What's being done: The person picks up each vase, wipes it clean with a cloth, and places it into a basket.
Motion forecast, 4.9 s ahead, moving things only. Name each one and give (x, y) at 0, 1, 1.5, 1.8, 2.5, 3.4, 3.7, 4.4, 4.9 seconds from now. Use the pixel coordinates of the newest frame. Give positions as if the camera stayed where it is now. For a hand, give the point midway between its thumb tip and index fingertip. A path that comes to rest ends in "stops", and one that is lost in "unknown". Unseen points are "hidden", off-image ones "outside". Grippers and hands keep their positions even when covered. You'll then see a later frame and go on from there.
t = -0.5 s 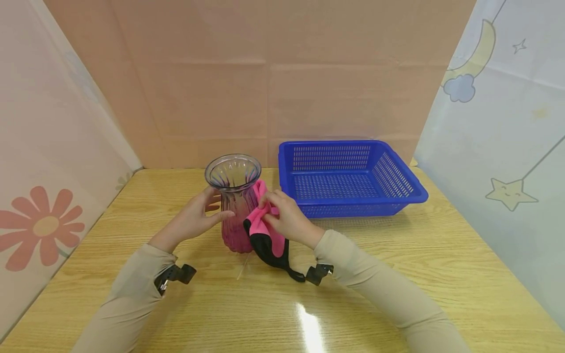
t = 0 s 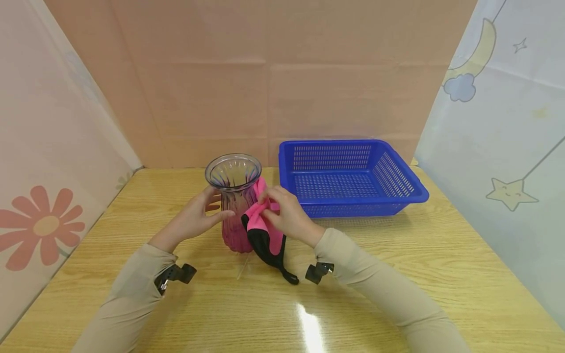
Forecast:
pink and black cloth: (266, 229) (261, 213) (262, 207) (262, 207) (261, 215) (263, 226) (265, 231) (271, 239) (272, 240)
right hand: (264, 210) (262, 192) (267, 186) (267, 186) (260, 194) (262, 205) (264, 211) (268, 220) (269, 222)

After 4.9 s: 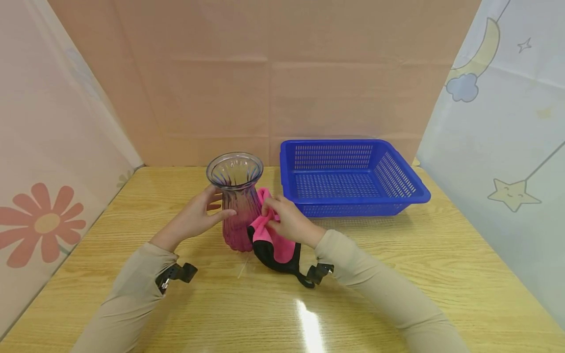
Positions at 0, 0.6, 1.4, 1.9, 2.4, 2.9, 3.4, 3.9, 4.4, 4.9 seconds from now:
pink and black cloth: (273, 239) (268, 233) (262, 220) (261, 213) (263, 207) (264, 202) (266, 199) (264, 202) (263, 208) (261, 214)
right hand: (270, 221) (267, 213) (263, 199) (263, 192) (269, 187) (273, 182) (275, 179) (272, 183) (267, 187) (263, 193)

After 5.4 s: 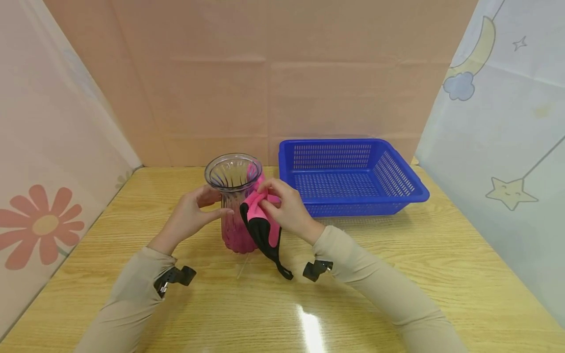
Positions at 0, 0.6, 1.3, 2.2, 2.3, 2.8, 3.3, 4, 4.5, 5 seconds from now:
pink and black cloth: (261, 219) (265, 226) (270, 233) (272, 238) (272, 238) (269, 234) (264, 224) (264, 208) (264, 206) (262, 213)
right hand: (261, 199) (265, 206) (268, 214) (270, 219) (270, 219) (267, 213) (264, 203) (268, 187) (269, 186) (263, 192)

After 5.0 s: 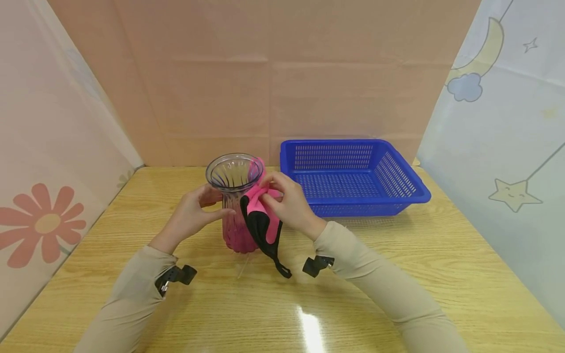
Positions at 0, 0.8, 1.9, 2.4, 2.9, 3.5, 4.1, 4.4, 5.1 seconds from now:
pink and black cloth: (262, 213) (263, 224) (272, 237) (273, 238) (270, 234) (263, 219) (262, 206) (265, 203) (267, 200)
right hand: (263, 192) (263, 203) (269, 218) (270, 220) (268, 215) (264, 197) (268, 185) (273, 183) (276, 180)

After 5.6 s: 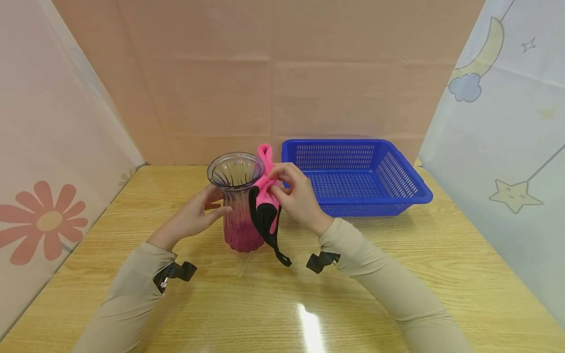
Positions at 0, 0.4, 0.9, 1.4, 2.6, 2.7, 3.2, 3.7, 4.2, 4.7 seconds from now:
pink and black cloth: (266, 203) (264, 207) (263, 212) (263, 218) (271, 232) (271, 232) (272, 233) (270, 232) (265, 224) (264, 211)
right hand: (273, 183) (269, 186) (264, 191) (263, 198) (269, 213) (269, 214) (269, 215) (269, 212) (265, 201) (267, 190)

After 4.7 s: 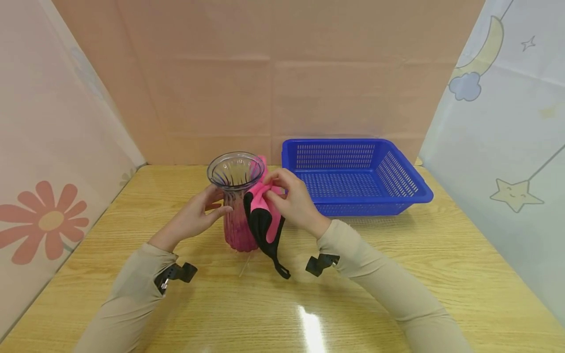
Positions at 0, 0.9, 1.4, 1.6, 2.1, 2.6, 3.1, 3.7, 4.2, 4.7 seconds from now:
pink and black cloth: (264, 210) (266, 201) (262, 213) (263, 216) (264, 223) (268, 230) (272, 234) (274, 238) (271, 234) (266, 225)
right hand: (267, 189) (273, 182) (264, 192) (262, 195) (264, 202) (267, 210) (269, 216) (271, 220) (269, 214) (266, 204)

